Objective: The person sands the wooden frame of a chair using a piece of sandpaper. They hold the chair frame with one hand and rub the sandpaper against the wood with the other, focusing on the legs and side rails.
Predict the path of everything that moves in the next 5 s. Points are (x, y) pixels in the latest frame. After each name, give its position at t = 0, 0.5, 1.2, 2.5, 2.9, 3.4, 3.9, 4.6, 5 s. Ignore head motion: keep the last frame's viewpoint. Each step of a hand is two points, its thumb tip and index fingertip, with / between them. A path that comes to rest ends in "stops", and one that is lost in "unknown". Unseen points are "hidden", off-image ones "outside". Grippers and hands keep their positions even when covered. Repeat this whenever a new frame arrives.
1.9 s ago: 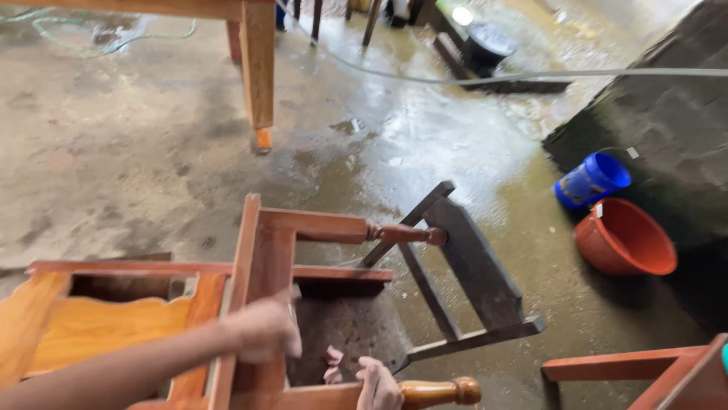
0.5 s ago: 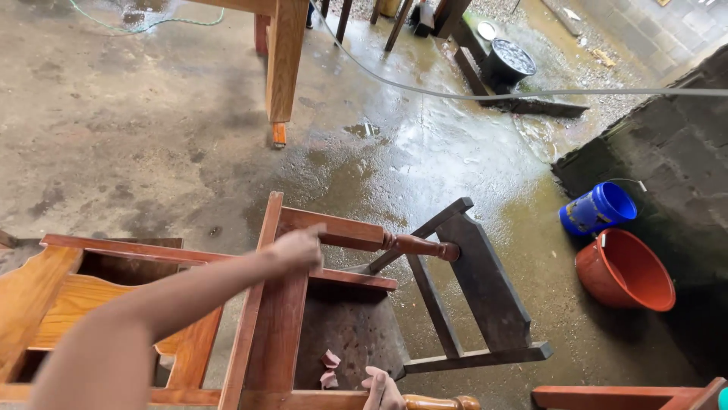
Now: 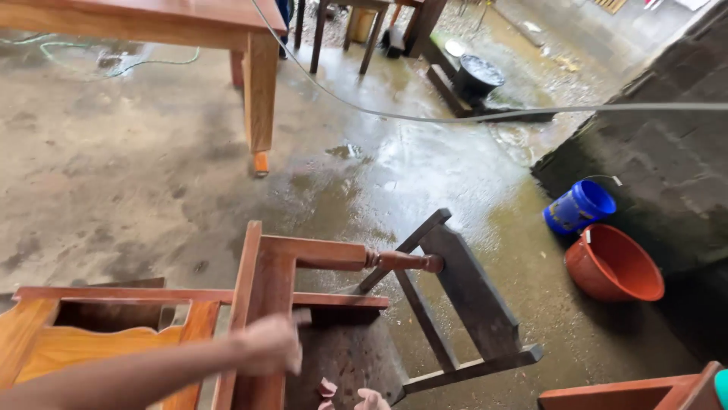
piece of sandpaper: (299, 342) (300, 328) (301, 311) (303, 278) (298, 364) outside outside (292, 386) (293, 379)
left hand: (285, 356)/(287, 374) outside (301, 333)/(303, 317) (309, 289)/(292, 286) (278, 364)/(296, 389) outside outside (277, 389)/(283, 397) (275, 390)/(268, 394)

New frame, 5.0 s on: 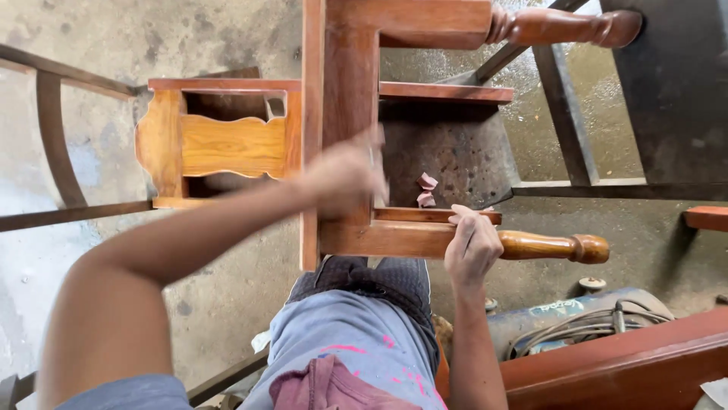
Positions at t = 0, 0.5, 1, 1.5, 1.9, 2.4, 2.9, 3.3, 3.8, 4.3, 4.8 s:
varnished wooden chair with turned legs: (345, 131) (331, 137) (342, 132) (344, 132) (349, 132) (346, 124) (344, 127) (343, 124) (343, 129) (328, 136) (328, 136)
piece of sandpaper: (381, 182) (382, 176) (364, 214) (368, 195) (368, 190) (372, 44) (375, 33) (364, 191) (352, 120) (391, 202) (366, 194)
left hand: (362, 190)/(356, 193) (377, 146)/(384, 173) (338, 112)/(297, 68) (333, 106)/(296, 68) (334, 105)/(300, 69) (332, 107)/(299, 69) (320, 95)/(299, 67) (313, 96)/(295, 69) (315, 94)/(298, 68) (359, 174)/(373, 189) (361, 181)/(372, 174)
right hand: (473, 215)/(449, 215) (410, 209)/(423, 167) (355, 232)/(363, 217) (352, 219)/(366, 202) (353, 213)/(368, 193) (359, 62)/(364, 65) (359, 49)/(368, 49) (351, 209)/(361, 192) (354, 150)/(356, 121) (403, 212)/(401, 191) (370, 191)/(374, 170)

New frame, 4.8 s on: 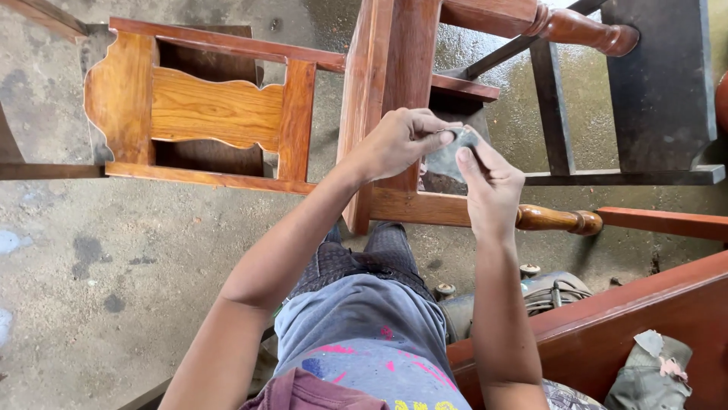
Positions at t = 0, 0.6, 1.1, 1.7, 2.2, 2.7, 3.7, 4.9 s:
piece of sandpaper: (453, 154) (428, 154) (436, 107) (436, 15) (424, 76) (415, 117) (421, 48) (412, 169)
left hand: (451, 140)/(461, 135) (398, 63)/(379, 16) (398, 45)/(378, 13) (392, 50)/(367, 18) (385, 51)/(367, 23) (385, 47)/(368, 20) (377, 46)/(365, 29) (387, 47)/(374, 37)
right hand: (459, 151)/(464, 131) (419, 173)/(414, 151) (416, 121)/(419, 107) (422, 18)/(422, 14) (424, 103)/(412, 66) (411, 142)/(393, 111) (408, 63)/(393, 29) (403, 193)/(386, 163)

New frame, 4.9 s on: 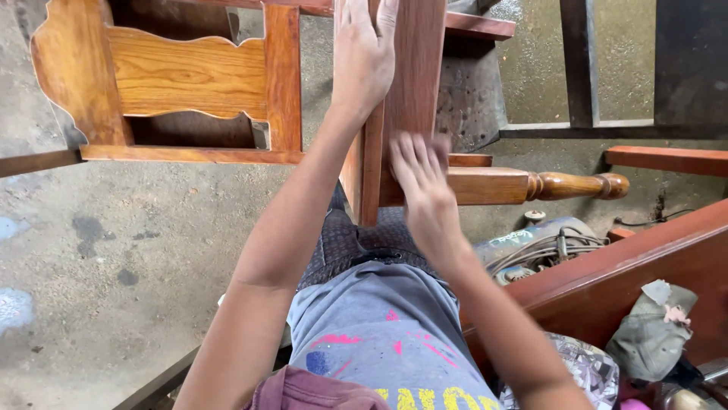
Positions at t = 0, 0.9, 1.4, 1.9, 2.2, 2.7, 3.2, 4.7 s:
varnished wooden chair with turned legs: (409, 74) (407, 67) (406, 71) (406, 68) (406, 66) (405, 61) (401, 69) (406, 38)
piece of sandpaper: (427, 151) (442, 94) (442, 126) (441, 138) (444, 81) (434, 104) hidden outside
right hand: (417, 179)/(396, 146) (435, 124)/(411, 82) (429, 154)/(410, 118) (442, 163)/(421, 122) (441, 110)/(419, 63) (429, 133)/(406, 88) unknown

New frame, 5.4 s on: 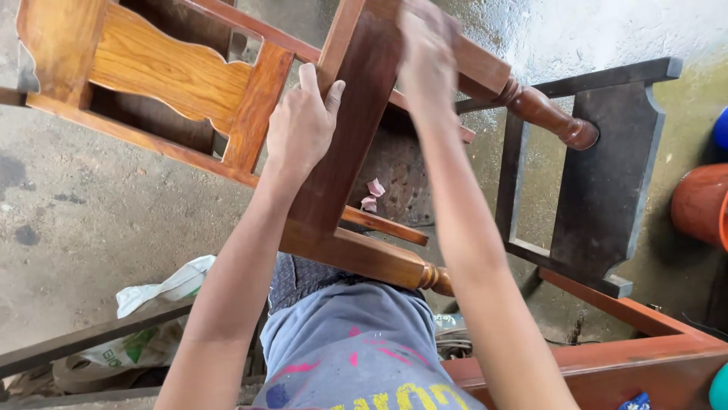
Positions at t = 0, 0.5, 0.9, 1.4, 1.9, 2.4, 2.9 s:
piece of sandpaper: (438, 20) (415, 27) (485, 65) (515, 82) (533, 79) (416, 67) (489, 173)
left hand: (342, 82)/(315, 84) (343, 83)/(316, 79) (342, 81)/(314, 81) (339, 80)/(312, 80) (339, 79)/(307, 60) (360, 87)/(337, 41) (472, 170)/(478, 167)
right hand: (428, 50)/(404, 19) (396, 39)/(378, 14) (456, 76)/(442, 75) (486, 88)/(483, 62) (508, 87)/(502, 56) (424, 62)/(414, 53) (512, 146)/(469, 140)

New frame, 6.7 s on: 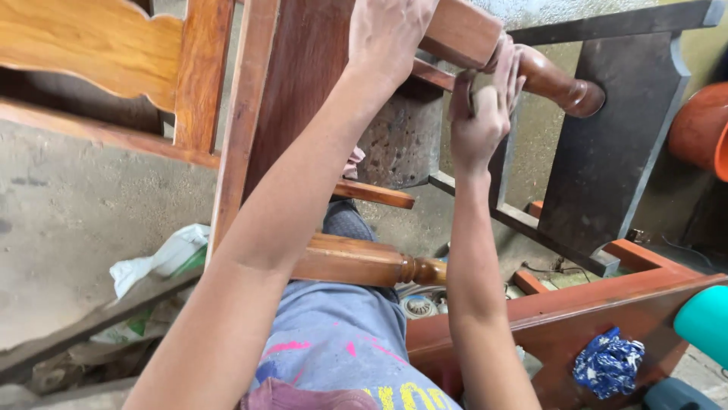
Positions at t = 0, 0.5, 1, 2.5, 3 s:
piece of sandpaper: (500, 63) (515, 42) (509, 47) (507, 71) (509, 81)
right hand: (470, 84)/(477, 98) (518, 24)/(526, 41) (509, 25)/(530, 48) (518, 47)/(527, 73) (512, 66)/(516, 89)

